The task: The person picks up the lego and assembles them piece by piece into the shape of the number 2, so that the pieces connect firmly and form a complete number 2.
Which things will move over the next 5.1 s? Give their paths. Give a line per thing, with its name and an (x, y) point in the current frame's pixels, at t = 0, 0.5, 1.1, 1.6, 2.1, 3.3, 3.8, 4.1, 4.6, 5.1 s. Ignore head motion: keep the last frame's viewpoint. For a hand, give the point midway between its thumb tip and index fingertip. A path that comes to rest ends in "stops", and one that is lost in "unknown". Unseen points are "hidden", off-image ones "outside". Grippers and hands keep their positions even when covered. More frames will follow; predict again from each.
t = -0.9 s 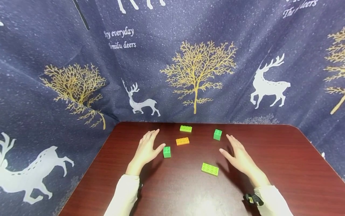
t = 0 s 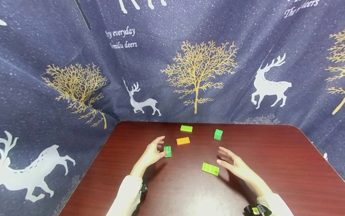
green square lego brick: (168, 151) (168, 151) (167, 152) (168, 152) (168, 151) (171, 152) (184, 156) (190, 158) (197, 160) (199, 161)
left hand: (166, 145) (165, 149) (165, 153) (166, 152) (166, 152) (169, 153) (183, 156) (188, 158) (195, 161) (198, 162)
right hand: (219, 155) (218, 161) (214, 169) (214, 173) (215, 173) (211, 171) (212, 169) stops

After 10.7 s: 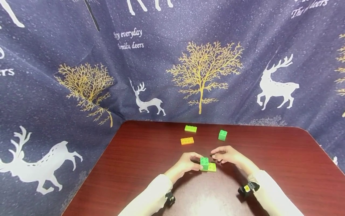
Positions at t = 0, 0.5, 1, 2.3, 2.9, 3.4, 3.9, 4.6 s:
orange flat lego brick: (187, 141) (187, 141) (187, 141) (188, 141) (188, 142) (191, 142) (192, 142) (200, 141)
right hand: (212, 156) (205, 143) (197, 139) (190, 142) (190, 143) (193, 143) (195, 143) (204, 141)

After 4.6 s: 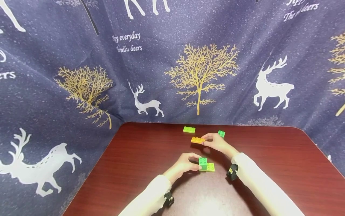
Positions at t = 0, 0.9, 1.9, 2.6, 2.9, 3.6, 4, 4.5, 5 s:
orange flat lego brick: (198, 141) (205, 144) (210, 152) (208, 159) stops
right hand: (202, 142) (210, 146) (214, 154) (212, 160) (211, 161) (208, 162) (208, 162) stops

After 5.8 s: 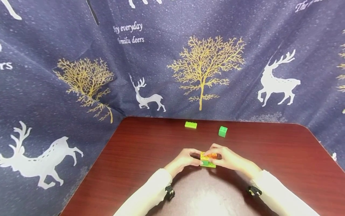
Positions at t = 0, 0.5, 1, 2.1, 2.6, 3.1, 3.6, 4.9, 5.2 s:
right hand: (207, 160) (207, 160) (206, 160) (209, 154) (215, 144) (224, 128) (228, 124) (224, 131) (223, 131)

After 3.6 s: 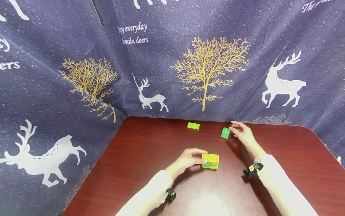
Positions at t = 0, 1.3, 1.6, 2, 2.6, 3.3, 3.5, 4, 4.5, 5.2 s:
green square lego brick: (226, 133) (226, 133) (225, 133) (227, 132) (228, 134) (225, 138) (223, 139) (221, 145) (219, 150) (218, 154)
right hand: (231, 125) (227, 132) (226, 132) (228, 132) (229, 133) (226, 137) (225, 139) (223, 145) (221, 150) (219, 154)

